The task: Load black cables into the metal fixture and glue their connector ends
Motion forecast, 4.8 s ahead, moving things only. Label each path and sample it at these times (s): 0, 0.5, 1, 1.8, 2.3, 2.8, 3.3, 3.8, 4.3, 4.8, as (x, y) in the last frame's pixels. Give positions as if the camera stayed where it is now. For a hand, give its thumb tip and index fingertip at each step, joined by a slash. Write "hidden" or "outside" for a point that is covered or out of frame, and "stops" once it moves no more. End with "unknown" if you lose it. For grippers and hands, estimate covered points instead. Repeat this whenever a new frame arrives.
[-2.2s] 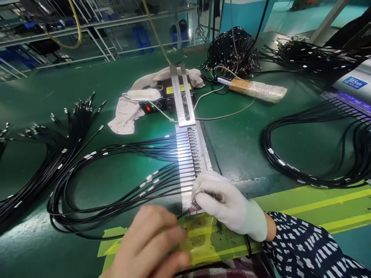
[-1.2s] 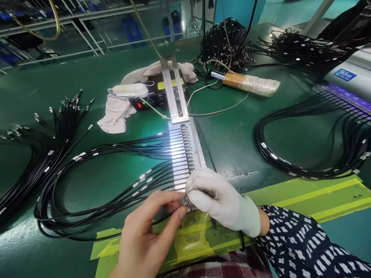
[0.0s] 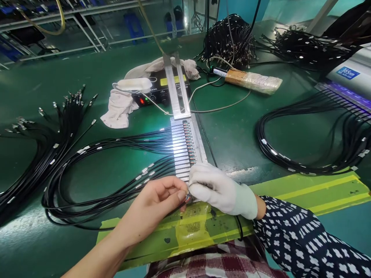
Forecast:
black cable with metal connector: (188, 198) (188, 197) (188, 197) (185, 198) (187, 196) (187, 190) (189, 196) stops
left hand: (188, 191)/(187, 199) (190, 194)/(189, 199) (191, 193)/(189, 198) (183, 181)/(182, 191) (182, 206)/(187, 194) (183, 196)/(187, 189) (188, 194)/(187, 201) (191, 194)/(188, 199) (189, 192)/(187, 201) (193, 191)/(190, 201)
right hand: (190, 189)/(201, 200) (189, 189)/(205, 199) (190, 187)/(204, 198) (187, 186)/(198, 198) (192, 189)/(196, 197) (190, 181)/(198, 194) (192, 189)/(202, 198) (189, 190)/(204, 198) stops

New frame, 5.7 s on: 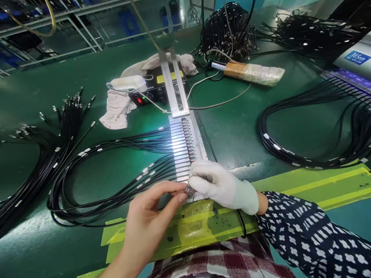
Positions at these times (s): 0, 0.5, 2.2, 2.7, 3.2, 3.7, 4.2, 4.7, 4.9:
plastic-wrapped handheld UV lamp: (250, 73) (250, 73) (250, 73) (250, 61) (244, 81) (237, 98) stops
left hand: (184, 195)/(187, 189) (174, 194)/(180, 190) (167, 198)/(184, 184) unknown
right hand: (187, 179)/(199, 190) (200, 166)/(216, 175) (211, 155)/(227, 163) (229, 80)/(233, 67) (241, 86)/(248, 87) (220, 129)/(217, 119) (212, 169)/(209, 171) (205, 178)/(204, 177) (205, 181)/(203, 176)

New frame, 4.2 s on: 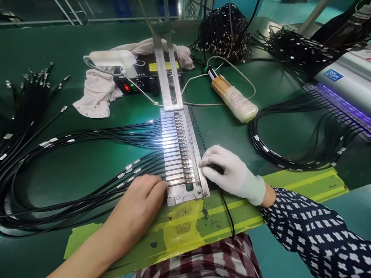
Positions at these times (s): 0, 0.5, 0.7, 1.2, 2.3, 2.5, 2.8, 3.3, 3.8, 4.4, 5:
black cable with metal connector: (179, 184) (180, 184) (180, 184) (176, 178) (153, 183) (156, 183) (155, 183) (154, 182) (153, 183) (151, 181) (156, 184)
left hand: (162, 192)/(167, 191) (161, 194)/(164, 196) (161, 195)/(164, 197) (150, 187)/(147, 190) (152, 181)/(153, 186) (148, 185)/(153, 189) (147, 189)/(155, 188) (154, 180)/(154, 187) (153, 178)/(153, 187) (152, 183)/(151, 181) (147, 191)/(150, 191)
right hand: (205, 169)/(201, 171) (196, 178)/(196, 176) (196, 181)/(194, 176) (194, 182)/(191, 179) (145, 176)/(164, 190) (148, 173)/(166, 188) (147, 171)/(164, 189) (148, 171)/(166, 187) (149, 173)/(171, 185) (150, 179)/(160, 186) (156, 189)/(162, 181)

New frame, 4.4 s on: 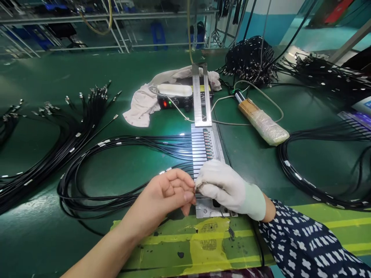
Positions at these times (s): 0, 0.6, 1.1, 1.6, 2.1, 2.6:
black cable with metal connector: (195, 189) (196, 192) (197, 191) (198, 191) (194, 200) (195, 194)
left hand: (197, 191)/(193, 189) (188, 198)/(195, 198) (194, 194)/(195, 194) (187, 193)/(196, 193) (181, 195)/(195, 197) (196, 190)/(191, 186)
right hand: (201, 188)/(200, 195) (200, 197)/(198, 191) (196, 182)/(206, 196) (196, 181)/(207, 198) (191, 190)/(197, 203) (195, 183)/(200, 199)

